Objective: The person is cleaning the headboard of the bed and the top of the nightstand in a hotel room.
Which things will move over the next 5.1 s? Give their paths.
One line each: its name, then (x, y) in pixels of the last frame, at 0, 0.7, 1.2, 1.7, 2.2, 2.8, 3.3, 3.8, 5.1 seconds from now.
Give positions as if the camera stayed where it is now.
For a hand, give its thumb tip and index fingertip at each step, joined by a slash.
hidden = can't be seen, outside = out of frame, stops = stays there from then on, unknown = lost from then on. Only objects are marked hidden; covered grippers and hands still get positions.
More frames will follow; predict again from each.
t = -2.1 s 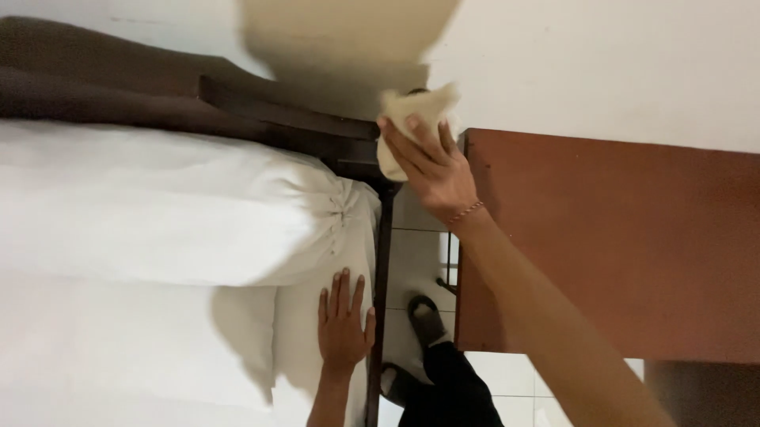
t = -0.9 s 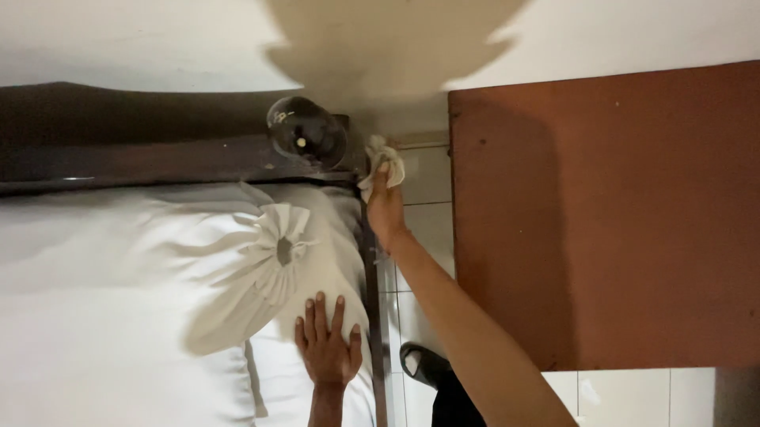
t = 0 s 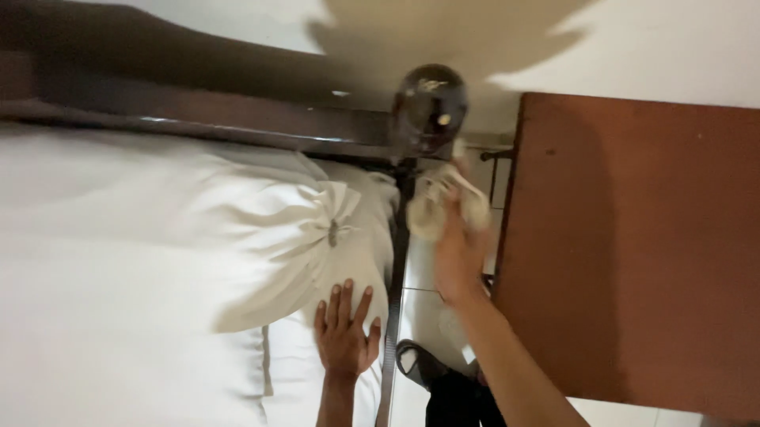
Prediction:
cream cleaning cloth: (442, 202) (427, 164) (411, 173) (350, 139) (360, 144) (403, 207) (434, 304) (464, 346) (448, 423)
left hand: (376, 318)/(368, 289) (370, 311)/(364, 280) (369, 312)/(364, 280) (371, 311)/(367, 279) (370, 310)/(366, 278) (371, 313)/(367, 280) (374, 311)/(370, 282) (402, 354)/(401, 309) outside
right hand: (452, 195)/(442, 185) (433, 199)/(398, 181) (441, 202)/(427, 191) (352, 169)/(355, 138) (393, 177)/(385, 166) (402, 247)/(397, 202) (455, 315)/(448, 321) (497, 348)/(479, 335) outside/(446, 378)

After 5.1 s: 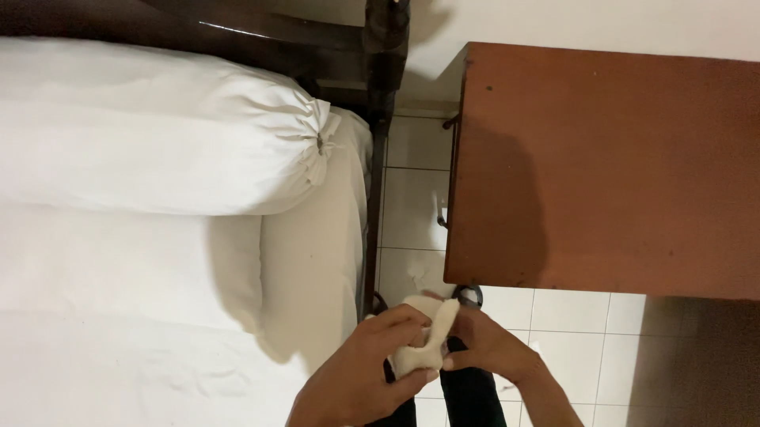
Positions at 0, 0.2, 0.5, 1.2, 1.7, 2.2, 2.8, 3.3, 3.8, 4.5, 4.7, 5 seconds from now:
cream cleaning cloth: (427, 336) (415, 304) (433, 314) (426, 298) (405, 300) (399, 182) (389, 169) (391, 154) (387, 175) (388, 141) (384, 174) (384, 151)
left hand: (432, 380)/(426, 342) (403, 319)/(392, 284) (390, 293)/(386, 266) (395, 322)/(400, 308) (383, 306)/(394, 287) (362, 232)/(363, 221) (341, 228)/(327, 201) (339, 223)/(325, 194) (333, 219)/(319, 190) stops
right hand: (440, 363)/(427, 306) (434, 353)/(426, 317) (433, 322)/(426, 300) (432, 327)/(434, 285) (422, 315)/(418, 295) (409, 219)/(382, 195) (376, 181)/(397, 158) (380, 171)/(399, 153) (391, 169)/(393, 172) (395, 131)/(384, 147) (388, 172)/(386, 176) (387, 152)/(380, 155)

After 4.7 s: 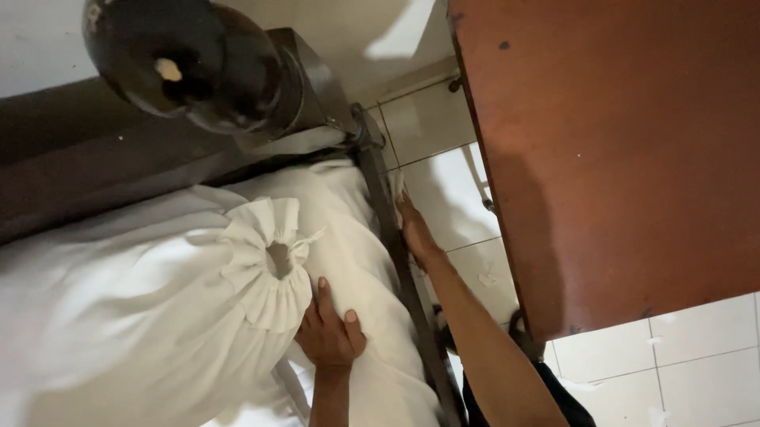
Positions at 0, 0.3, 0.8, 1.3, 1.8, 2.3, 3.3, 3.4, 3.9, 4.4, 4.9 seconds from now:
cream cleaning cloth: (398, 195) (388, 171) (387, 179) (392, 192) (392, 192) (401, 210) (405, 224) (413, 251) (408, 264) (399, 256) (401, 261)
right hand: (400, 197)/(401, 190) (391, 176)/(386, 171) (394, 184)/(390, 187) (399, 198)/(397, 187) (398, 198)/(394, 189) (408, 216)/(397, 210) (412, 227)/(403, 213) (418, 254)/(413, 239) (409, 271)/(411, 237) (401, 275)/(401, 236) (403, 278)/(404, 241)

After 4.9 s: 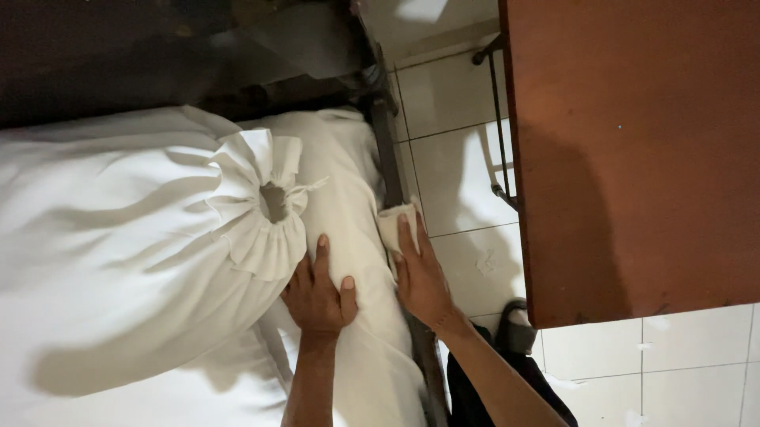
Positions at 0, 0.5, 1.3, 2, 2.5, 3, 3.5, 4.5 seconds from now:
cream cleaning cloth: (398, 232) (397, 229) (396, 218) (398, 248) (394, 233) (392, 219) (406, 212) (407, 191)
left hand: (346, 274)/(321, 237) (345, 274)/(319, 236) (345, 275)/(317, 238) (342, 272)/(315, 235) (342, 270)/(314, 233) (341, 269)/(314, 231) (338, 267)/(313, 230) (339, 261)/(311, 221)
right hand: (397, 252)/(403, 212) (399, 253)/(398, 214) (397, 244)/(400, 204) (405, 271)/(402, 232) (397, 254)/(395, 217) (395, 238)/(395, 200) (413, 216)/(400, 214) (412, 199)/(413, 189)

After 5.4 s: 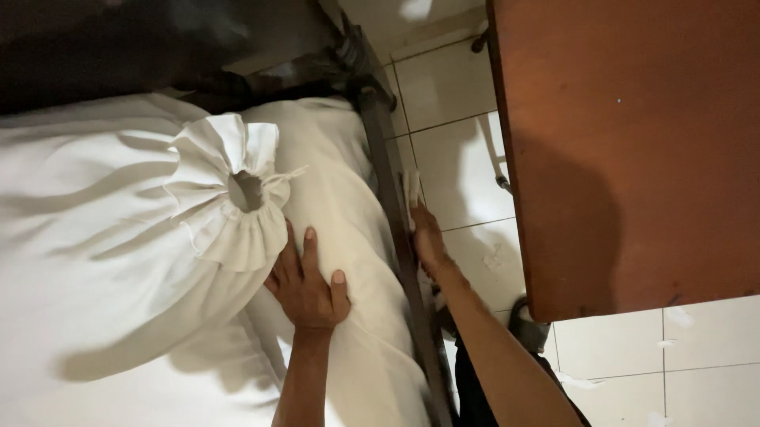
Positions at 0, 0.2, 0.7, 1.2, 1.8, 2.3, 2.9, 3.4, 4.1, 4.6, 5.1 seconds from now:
cream cleaning cloth: (412, 198) (420, 244) (420, 241) (427, 268) (418, 254) (428, 254) (429, 248) (436, 249) (440, 294) (441, 294) (442, 280)
left hand: (335, 268)/(307, 229) (336, 267)/(310, 227) (335, 268)/(308, 228) (338, 259)/(310, 220) (429, 337)/(413, 298) (355, 377)/(325, 340) (354, 376)/(325, 336) (358, 374)/(328, 332) (354, 367)/(327, 326) stops
right hand: (415, 205)/(416, 200) (424, 256)/(427, 244) (426, 250)/(424, 236) (431, 282)/(433, 264) (426, 261)/(414, 256) (434, 261)/(428, 249) (434, 258)/(429, 242) (440, 260)/(439, 245) (443, 302)/(441, 285) (443, 303)/(438, 283) (445, 289)/(437, 275)

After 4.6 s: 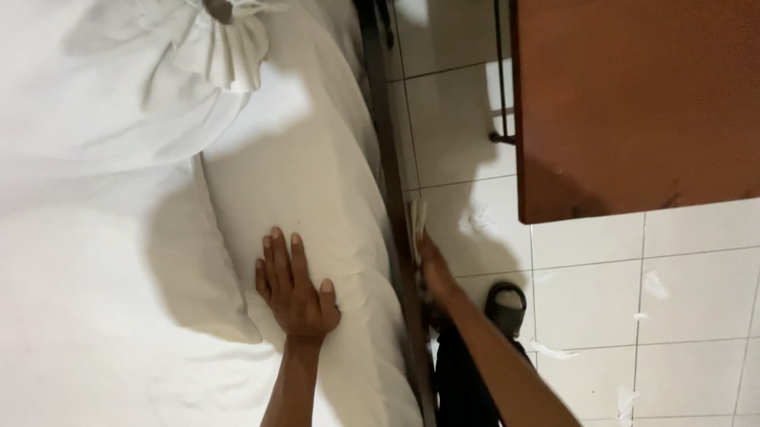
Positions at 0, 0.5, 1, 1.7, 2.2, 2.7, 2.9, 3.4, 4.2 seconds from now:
cream cleaning cloth: (417, 229) (418, 215) (394, 202) (394, 209) (396, 219) (402, 239) (394, 181) (393, 182) (402, 260)
right hand: (418, 236)/(414, 221) (421, 221)/(413, 213) (397, 201)/(411, 167) (390, 239)/(397, 193) (391, 246)/(398, 201) (397, 260)/(401, 214) (392, 210)/(394, 157) (391, 216)/(396, 168) (397, 285)/(407, 247)

